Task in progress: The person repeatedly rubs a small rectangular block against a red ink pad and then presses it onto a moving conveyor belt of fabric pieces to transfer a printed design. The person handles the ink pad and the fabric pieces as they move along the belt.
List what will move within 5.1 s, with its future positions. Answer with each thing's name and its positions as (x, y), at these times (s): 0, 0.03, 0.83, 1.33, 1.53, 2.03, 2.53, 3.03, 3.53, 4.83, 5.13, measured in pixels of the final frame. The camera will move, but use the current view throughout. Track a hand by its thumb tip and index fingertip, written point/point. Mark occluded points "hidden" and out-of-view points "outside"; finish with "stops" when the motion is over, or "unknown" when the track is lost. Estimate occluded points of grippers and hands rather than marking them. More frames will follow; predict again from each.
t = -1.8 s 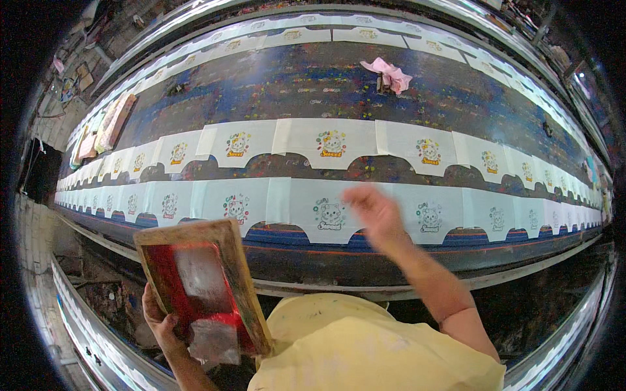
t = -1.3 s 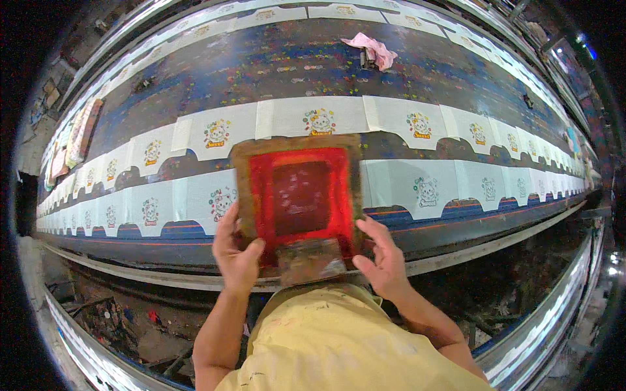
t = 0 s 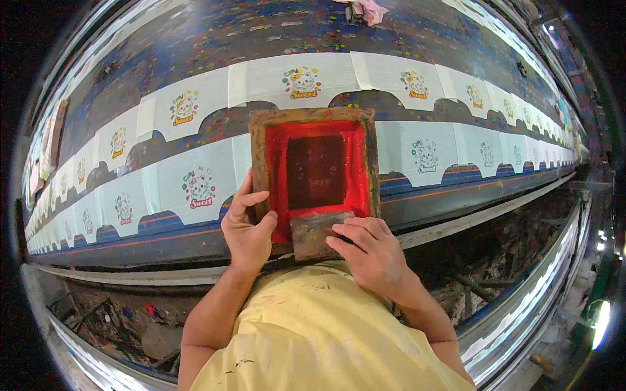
wooden screen-printing frame with red ink: (315, 181) (315, 181) (317, 174) (316, 172) (316, 175) (318, 175) (417, 161) (421, 163) (422, 164) (413, 159) (340, 161)
small rectangular wooden squeegee: (322, 235) (322, 234) (316, 132) (318, 197) (319, 223) (325, 229) (422, 207) (424, 208) (426, 206) (438, 202) (397, 224)
left hand: (270, 213)/(266, 195) (270, 213)/(266, 196) (272, 210)/(272, 206) (274, 205)/(272, 193) (275, 201)/(268, 181) (268, 207)/(272, 194) (376, 192)/(387, 183) (381, 192)/(385, 187) (385, 189)/(389, 186) (377, 198)/(378, 194) (310, 224)/(301, 221)
right hand: (342, 258)/(331, 239) (341, 258)/(330, 238) (339, 139)/(319, 123) (341, 208)/(317, 192) (336, 236)/(315, 220) (370, 237)/(379, 212) (449, 216)/(455, 196) (453, 218)/(459, 202) (466, 230)/(472, 218) (446, 218)/(441, 205) (413, 252)/(403, 240)

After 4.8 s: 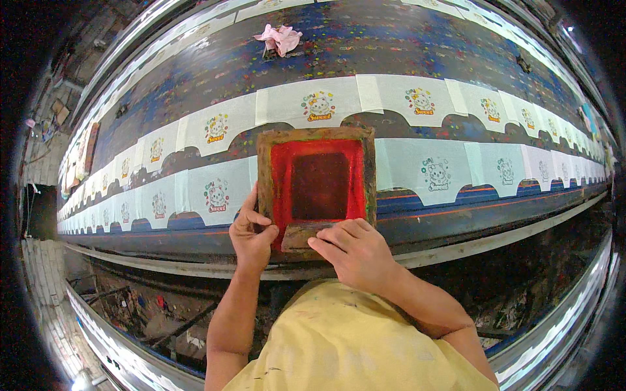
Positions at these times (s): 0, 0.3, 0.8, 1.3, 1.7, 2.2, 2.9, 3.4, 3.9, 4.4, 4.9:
wooden screen-printing frame with red ink: (318, 191) (236, 195) (320, 194) (323, 196) (324, 196) (323, 196) (323, 194) (321, 194) (319, 194) (393, 186) (434, 186)
small rectangular wooden squeegee: (310, 238) (241, 252) (312, 246) (320, 244) (319, 242) (318, 240) (319, 206) (316, 200) (315, 245) (396, 238) (437, 230)
left hand: (272, 229)/(262, 225) (202, 242)/(188, 237) (273, 228)/(264, 228) (280, 230)/(273, 230) (282, 232)/(273, 230) (281, 230)/(271, 231) (281, 227)/(275, 225) (278, 219)/(276, 216) (276, 221)/(277, 201) (345, 214)/(350, 207) (392, 213)/(393, 202)
right hand: (327, 257)/(311, 241) (260, 282)/(245, 267) (330, 271)/(315, 257) (340, 265)/(327, 252) (344, 260)/(328, 248) (342, 260)/(326, 244) (343, 209)/(329, 196) (337, 214)/(316, 194) (329, 271)/(319, 248) (427, 251)/(435, 230) (467, 249)/(473, 228)

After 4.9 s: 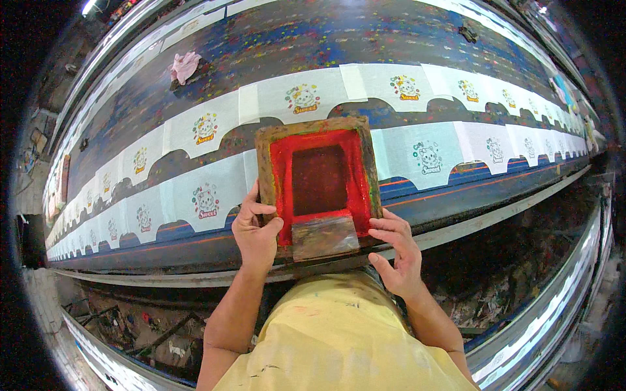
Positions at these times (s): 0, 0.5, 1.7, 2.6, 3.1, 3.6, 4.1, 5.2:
wooden screen-printing frame with red ink: (318, 189) (318, 188) (322, 187) (373, 174) (427, 168) stops
small rectangular wooden squeegee: (325, 238) (324, 238) (318, 186) (380, 226) (430, 209) (434, 210) (441, 211) (430, 166)
left hand: (280, 221)/(272, 212) (279, 222)/(270, 217) (280, 210)/(279, 200) (325, 209)/(328, 197) (380, 196)/(381, 182) (383, 197)/(384, 187) (388, 201)/(388, 190) (388, 189)/(391, 184)
right hand: (368, 257)/(371, 233) (367, 253)/(368, 233) (344, 199)/(318, 181) (417, 242)/(422, 220) (465, 232)/(468, 213) (466, 230)/(472, 216) (448, 244)/(449, 228) (447, 179)/(432, 161)

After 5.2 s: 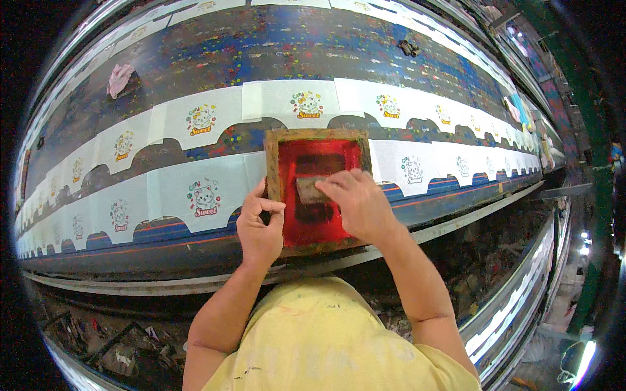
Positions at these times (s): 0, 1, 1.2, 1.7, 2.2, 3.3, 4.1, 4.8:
wooden screen-printing frame with red ink: (320, 191) (392, 180) (408, 178) (410, 177) (403, 179) (406, 177) (456, 171) (462, 172)
small rectangular wooden squeegee: (321, 189) (398, 219) (411, 215) (413, 215) (422, 215) (418, 205) (458, 203) (464, 200)
left hand: (278, 211)/(279, 207) (350, 206)/(357, 195) (368, 202)/(373, 192) (369, 202)/(374, 193) (374, 203)/(378, 197) (379, 206)/(383, 204) (427, 191)/(434, 188) (434, 191)/(439, 187)
right hand: (342, 202)/(322, 184) (421, 231)/(426, 214) (437, 227)/(439, 212) (439, 225)/(444, 211) (424, 227)/(420, 213) (428, 218)/(418, 202) (474, 210)/(476, 196) (482, 208)/(484, 197)

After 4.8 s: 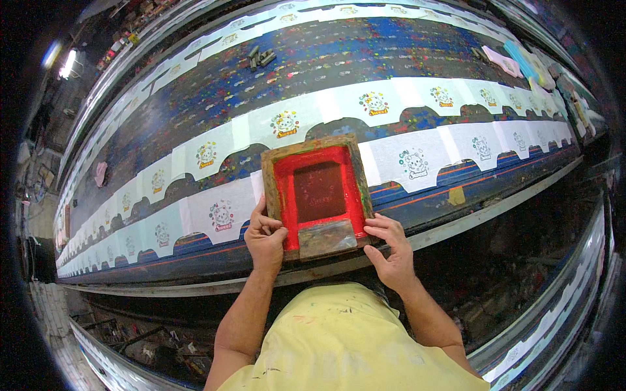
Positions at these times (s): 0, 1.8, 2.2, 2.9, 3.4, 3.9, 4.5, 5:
wooden screen-printing frame with red ink: (318, 196) (320, 200) (339, 188) (414, 172) stops
small rectangular wooden squeegee: (327, 239) (323, 243) (352, 234) (424, 212) (427, 207) (429, 204) (415, 160) (426, 211)
left hand: (284, 229)/(278, 226) (290, 232)/(288, 232) (306, 223)/(304, 223) (378, 206)/(375, 200) (382, 207)/(379, 207) (384, 208)/(384, 208) stops
right hand: (363, 250)/(366, 229) (332, 258)/(317, 242) (387, 235)/(389, 214) (454, 218)/(457, 200) (443, 225)/(433, 214) (444, 203)/(431, 196) (432, 167)/(416, 156) (436, 225)/(425, 209)

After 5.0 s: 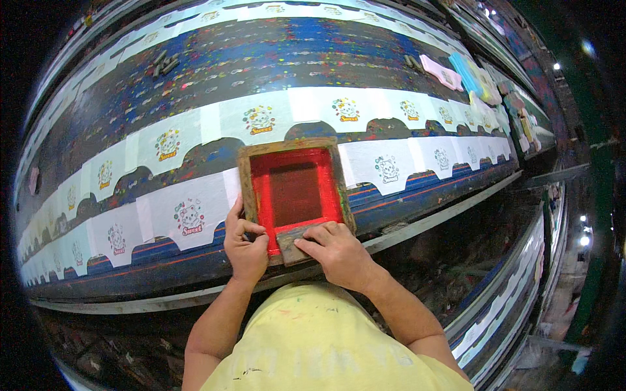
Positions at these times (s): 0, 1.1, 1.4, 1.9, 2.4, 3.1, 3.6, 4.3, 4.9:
wooden screen-printing frame with red ink: (295, 199) (388, 176) (379, 178) (380, 178) (384, 177) (383, 177) (405, 171) (441, 166) (436, 166)
small rectangular wooden squeegee: (303, 243) (397, 213) (402, 212) (402, 213) (386, 144) (397, 211) (413, 209) (448, 194) (453, 190)
left hand: (261, 234)/(260, 234) (354, 207)/(355, 206) (353, 207)/(353, 207) (353, 208)/(355, 208) (358, 207)/(360, 207) (357, 207)/(360, 208) (380, 199)/(386, 201) (421, 189)/(424, 188) (423, 190)/(425, 190)
right hand: (315, 258)/(301, 243) (421, 221)/(424, 205) (413, 233)/(415, 217) (409, 221)/(402, 212) (400, 150)/(389, 141) (406, 223)/(395, 210) (432, 211)/(434, 195) (463, 202)/(465, 191) (460, 202)/(455, 191)

